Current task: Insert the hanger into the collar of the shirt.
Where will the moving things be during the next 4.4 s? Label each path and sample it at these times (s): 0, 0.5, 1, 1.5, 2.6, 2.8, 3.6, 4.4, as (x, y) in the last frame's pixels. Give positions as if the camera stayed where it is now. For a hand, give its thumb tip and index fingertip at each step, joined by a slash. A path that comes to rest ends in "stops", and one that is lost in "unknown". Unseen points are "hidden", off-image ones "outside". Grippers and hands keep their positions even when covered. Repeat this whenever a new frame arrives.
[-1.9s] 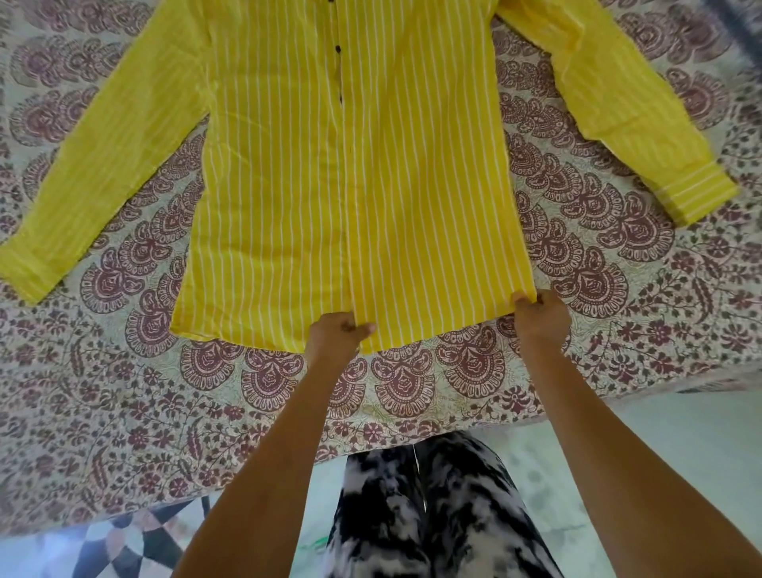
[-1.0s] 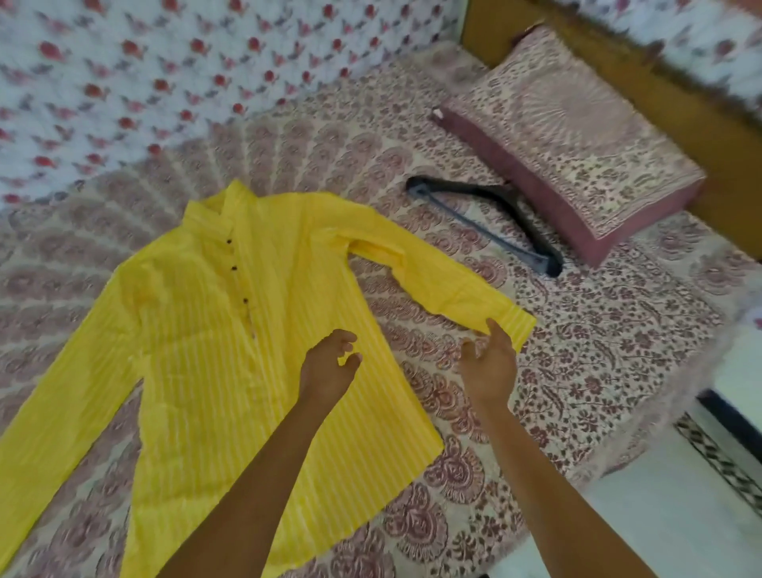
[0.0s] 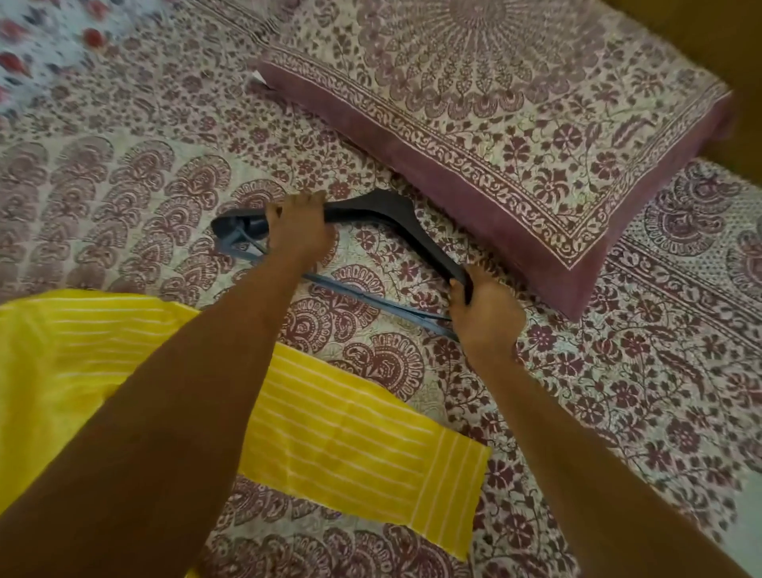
yellow striped shirt: (60, 393) (60, 393) (60, 393) (60, 393) (108, 557) (108, 556) (55, 566) (90, 522)
black clothes hanger: (369, 236) (256, 291) outside outside outside outside outside outside
left hand: (324, 225)/(317, 202) (202, 268)/(200, 264) outside outside outside outside outside outside
right hand: (458, 274)/(469, 274) (377, 335)/(388, 329) outside outside outside outside outside outside

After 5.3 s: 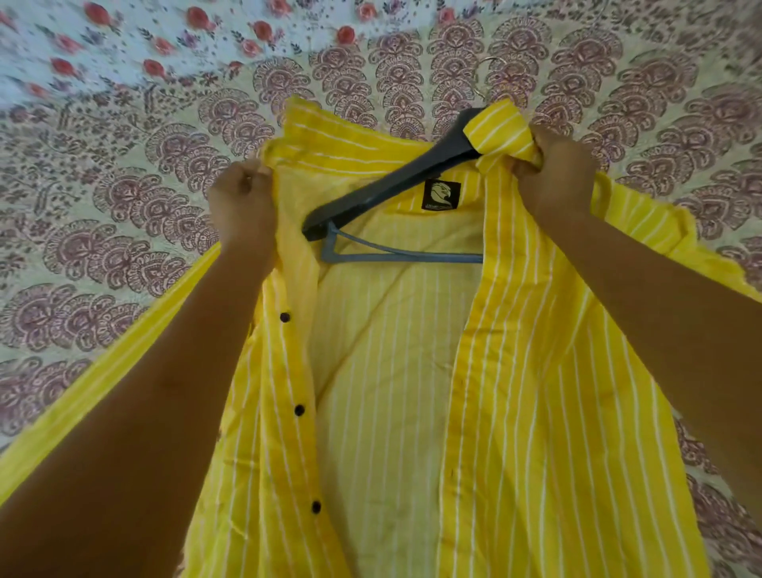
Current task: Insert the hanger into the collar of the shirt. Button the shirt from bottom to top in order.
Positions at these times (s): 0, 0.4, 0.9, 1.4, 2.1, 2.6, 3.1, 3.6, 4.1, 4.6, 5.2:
yellow striped shirt: (411, 399) (421, 382) (422, 382) (424, 386) (423, 430) (420, 467) (420, 503) (417, 523) (420, 538) (422, 562) (430, 573)
black clothes hanger: (446, 161) (423, 146) (438, 135) (438, 135) hidden hidden hidden hidden hidden hidden hidden
left hand: (264, 175)/(272, 174) (372, 176)/(383, 177) (380, 191)/(391, 189) (389, 276)/(413, 255) (381, 577)/(370, 530) outside outside outside outside outside outside
right hand: (505, 156)/(517, 134) (474, 155)/(486, 142) (431, 216)/(459, 204) (445, 260)/(435, 229) outside outside outside outside outside outside outside

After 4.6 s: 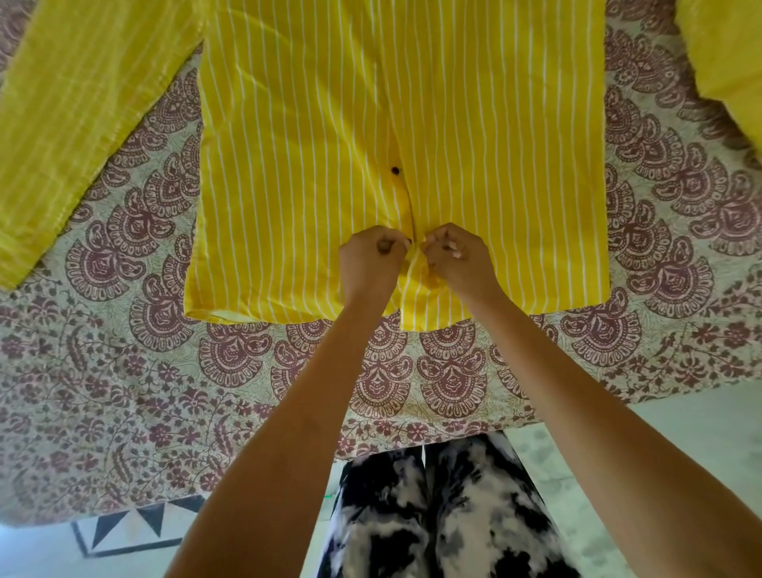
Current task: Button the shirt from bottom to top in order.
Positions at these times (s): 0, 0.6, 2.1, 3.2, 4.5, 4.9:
yellow striped shirt: (396, 125) (405, 136) (403, 135) (401, 118) (407, 72) (406, 61)
left hand: (401, 244)/(408, 242) (406, 247)/(414, 246) (403, 237)/(407, 237) (389, 202)/(387, 193) (415, 161)/(417, 158) (412, 165)/(419, 158)
right hand: (423, 248)/(423, 249) (423, 248)/(421, 246) (410, 242)/(410, 246) (431, 202)/(424, 192) (433, 180)/(427, 166) (436, 177)/(421, 169)

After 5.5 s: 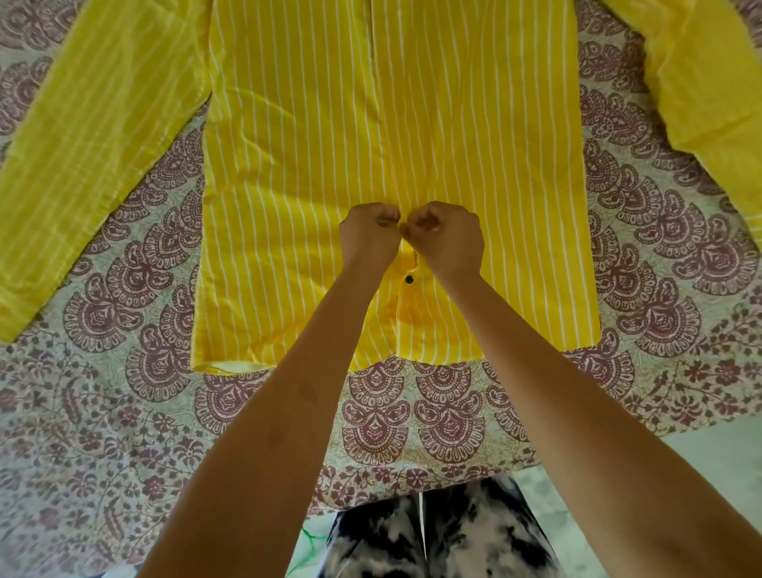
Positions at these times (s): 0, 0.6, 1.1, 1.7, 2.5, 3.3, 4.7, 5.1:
yellow striped shirt: (393, 143) (393, 152) (393, 152) (391, 137) (395, 133) (395, 126) (394, 131) (396, 133)
left hand: (390, 231)/(405, 221) (399, 214)/(396, 210) (393, 226)/(392, 214) (369, 186)/(362, 180) (388, 159)/(391, 142) (393, 152)/(400, 146) (396, 143)/(396, 142) (393, 151)/(387, 147)
right hand: (403, 226)/(407, 223) (405, 228)/(409, 223) (417, 226)/(406, 227) (396, 189)/(403, 173) (413, 152)/(410, 157) (411, 162)/(409, 158) (399, 150)/(402, 150) (402, 158)/(402, 154)

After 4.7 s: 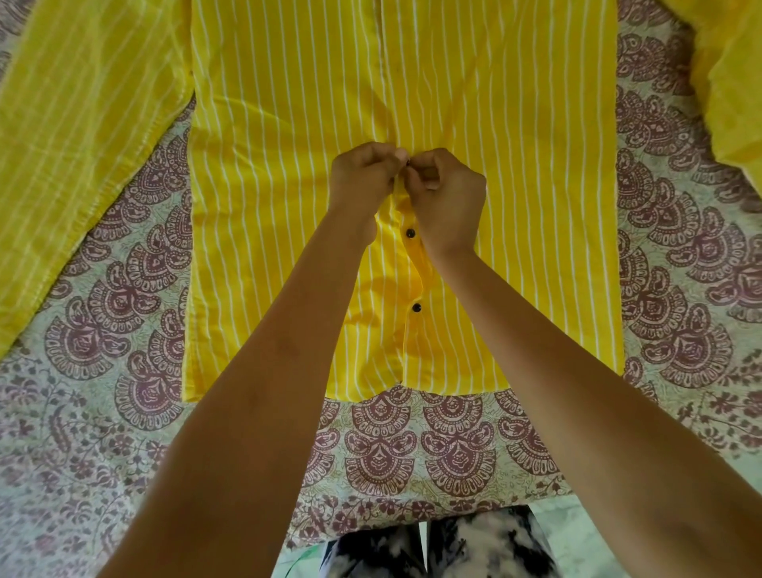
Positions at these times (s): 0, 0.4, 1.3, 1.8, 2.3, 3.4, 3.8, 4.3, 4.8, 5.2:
yellow striped shirt: (402, 143) (404, 145) (401, 103) (403, 93) (406, 93) (402, 96) (402, 100) (404, 96) (406, 87) (403, 84)
left hand: (405, 157)/(405, 157) (401, 165)/(394, 161) (357, 126)/(376, 124) (364, 76)/(380, 63) (388, 77)/(396, 76) (390, 79)/(403, 78) (393, 79)/(394, 69) (373, 81)/(386, 75) (362, 16)/outside outside
right hand: (408, 166)/(411, 164) (411, 173)/(411, 167) (424, 135)/(423, 129) (414, 87)/(411, 75) (426, 88)/(414, 84) (399, 85)/(403, 90) (400, 84)/(406, 88) (418, 96)/(408, 86) (422, 25)/(415, 9) (393, 29)/outside

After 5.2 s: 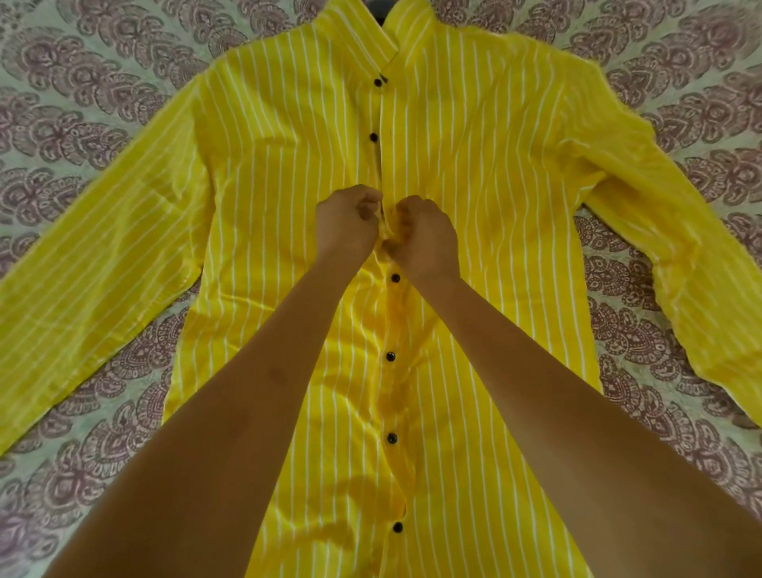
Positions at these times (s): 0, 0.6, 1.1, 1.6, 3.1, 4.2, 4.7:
left hand: (362, 214)/(378, 196) (378, 209)/(386, 202) (384, 208)/(386, 203) (385, 210)/(391, 206) (382, 205)/(384, 207) (349, 140)/(372, 131) (367, 136)/(377, 130)
right hand: (386, 240)/(397, 211) (398, 217)/(395, 210) (401, 224)/(399, 212) (401, 226)/(398, 210) (392, 210)/(391, 214) (382, 159)/(398, 117) (389, 134)/(401, 137)

